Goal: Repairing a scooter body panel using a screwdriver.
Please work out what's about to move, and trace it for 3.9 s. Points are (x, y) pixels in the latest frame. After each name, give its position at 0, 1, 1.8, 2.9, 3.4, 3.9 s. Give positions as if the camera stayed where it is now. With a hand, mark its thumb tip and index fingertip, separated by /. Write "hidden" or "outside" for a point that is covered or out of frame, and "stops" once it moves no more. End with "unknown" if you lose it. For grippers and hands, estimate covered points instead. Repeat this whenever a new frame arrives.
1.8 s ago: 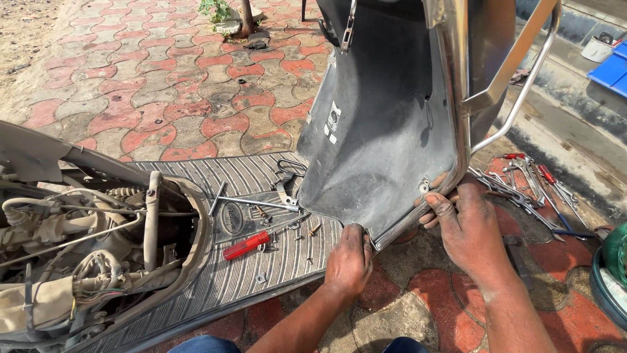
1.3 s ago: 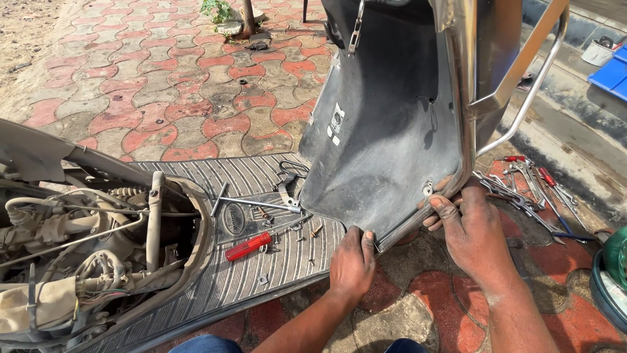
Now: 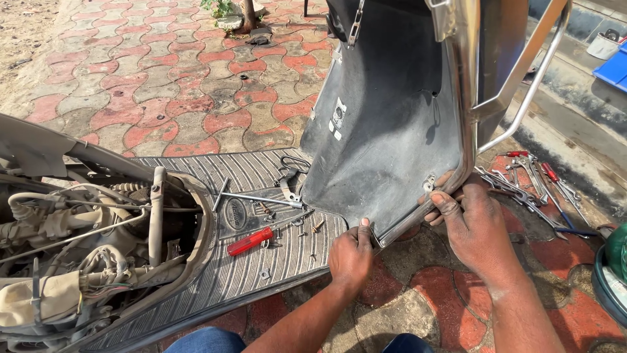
chrome tubular side guard: (480, 112) (480, 122) (482, 126) (468, 285) outside hidden
left hand: (366, 223)/(368, 251) (374, 227)/(366, 241) (365, 234)/(362, 250) (303, 215)/(306, 231) unknown
right hand: (436, 196)/(440, 191) (435, 192)/(437, 191) (439, 198)/(437, 197) outside outside unknown

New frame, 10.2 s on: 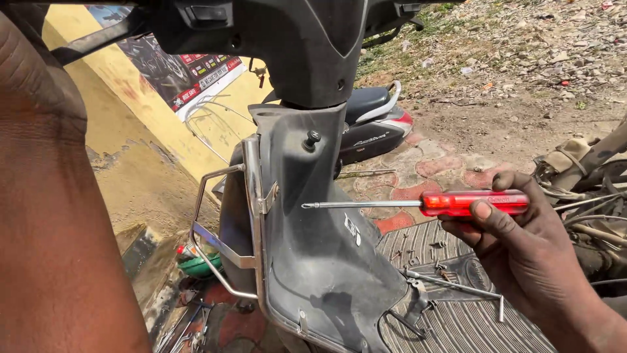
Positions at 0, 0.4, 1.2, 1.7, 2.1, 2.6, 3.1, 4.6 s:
red-handled screwdriver: (425, 204) (396, 196) (387, 194) (388, 205) (382, 191) (371, 201) (367, 210) (369, 221)
small metal screw: (274, 190) (274, 190) (274, 190) (274, 190) (274, 190) (274, 190) (254, 185) (255, 186)
right hand: (479, 199)/(485, 181) (443, 199)/(454, 193) (434, 199)/(426, 182) (409, 223)/(411, 211) (411, 208)/(416, 169) (402, 212)/(398, 208) (434, 212)/(423, 209) (411, 227)/(392, 227)

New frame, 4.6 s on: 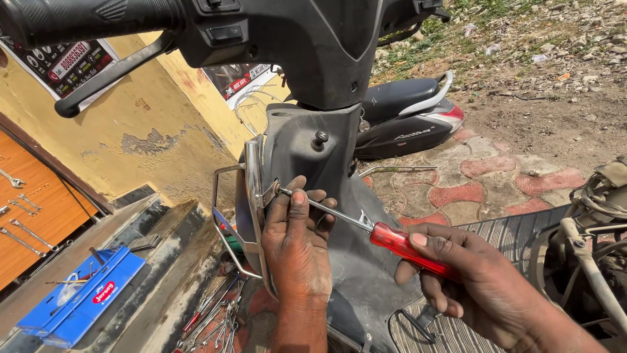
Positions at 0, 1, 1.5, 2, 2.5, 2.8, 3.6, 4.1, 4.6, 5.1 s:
red-handled screwdriver: (376, 232) (374, 231) (373, 243) (378, 237) (384, 242) (384, 242) (371, 263) (377, 252) (392, 242) (385, 250)
small metal screw: (278, 188) (275, 191) (281, 189) (279, 191) (282, 191) (283, 194) (284, 190) (280, 192) (287, 199) (282, 199)
left hand: (300, 197)/(304, 186) (311, 206)/(318, 202) (311, 205)/(319, 201) (305, 206)/(315, 199) (305, 204)/(312, 199) (302, 203)/(308, 199) (297, 208)/(302, 196) (296, 209)/(302, 199) (328, 221)/(335, 210) (313, 212)/(322, 209)
right hand: (418, 243)/(403, 240) (424, 248)/(422, 235) (426, 258)/(416, 243) (432, 252)/(419, 242) (428, 252)/(421, 235) (423, 258)/(422, 235) (411, 295)/(397, 275) (412, 287)/(405, 267) (454, 255)/(441, 238) (422, 283)/(417, 249)

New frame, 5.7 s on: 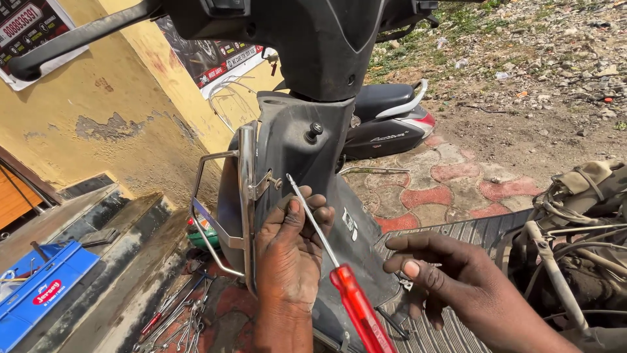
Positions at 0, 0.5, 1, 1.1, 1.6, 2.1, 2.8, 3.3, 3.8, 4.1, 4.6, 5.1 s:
red-handled screwdriver: (340, 273) (369, 277) (419, 244) (423, 249) (587, 176) (584, 184) (395, 337) (395, 338) (399, 343) (399, 350) (400, 344) (401, 344)
small metal screw: (276, 182) (276, 182) (272, 185) (276, 187) (288, 193) hidden hidden hidden hidden hidden hidden hidden
left hand: (298, 203)/(308, 197) (309, 194)/(313, 182) (267, 192)/(277, 184) (268, 191)/(279, 185) (289, 201)/(298, 195) (433, 316)/(428, 322) (358, 333)/(361, 333) (358, 331)/(360, 332) (354, 331)/(359, 333) (351, 340)/(359, 348) (343, 347)/outside (344, 349)/outside
right hand: (410, 264)/(400, 242) (377, 288)/(375, 274) (436, 253)/(420, 246) (441, 258)/(422, 249) (607, 191)/(582, 174) (593, 200)/(565, 187) (428, 323)/(431, 330) (429, 329)/(433, 331) outside/(421, 346) outside/(411, 348) outside/(416, 342) (409, 352)/(408, 332)

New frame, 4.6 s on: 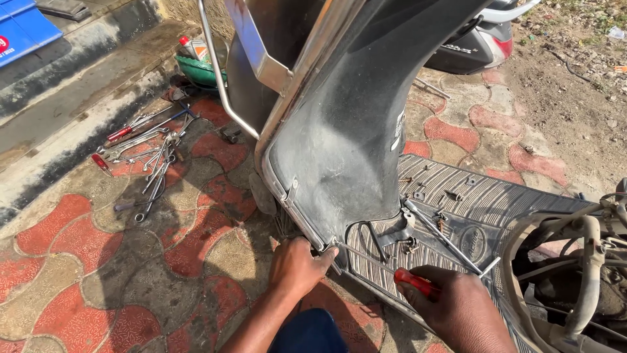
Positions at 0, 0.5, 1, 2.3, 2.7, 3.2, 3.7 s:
red-handled screwdriver: (398, 275) (400, 275) (391, 261) (387, 269) (389, 269) (392, 269) (394, 267)
left hand: (335, 250)/(318, 253) (335, 253)/(317, 260) (338, 267)/(328, 281) (361, 248)/(365, 249) (360, 245)/(367, 246) stops
right hand: (402, 289)/(414, 279) (407, 287)/(412, 268) (423, 240)/(422, 248) (414, 302)/(409, 277) (420, 299)/(411, 277) (416, 302)/(403, 273) (421, 300)/(409, 269)

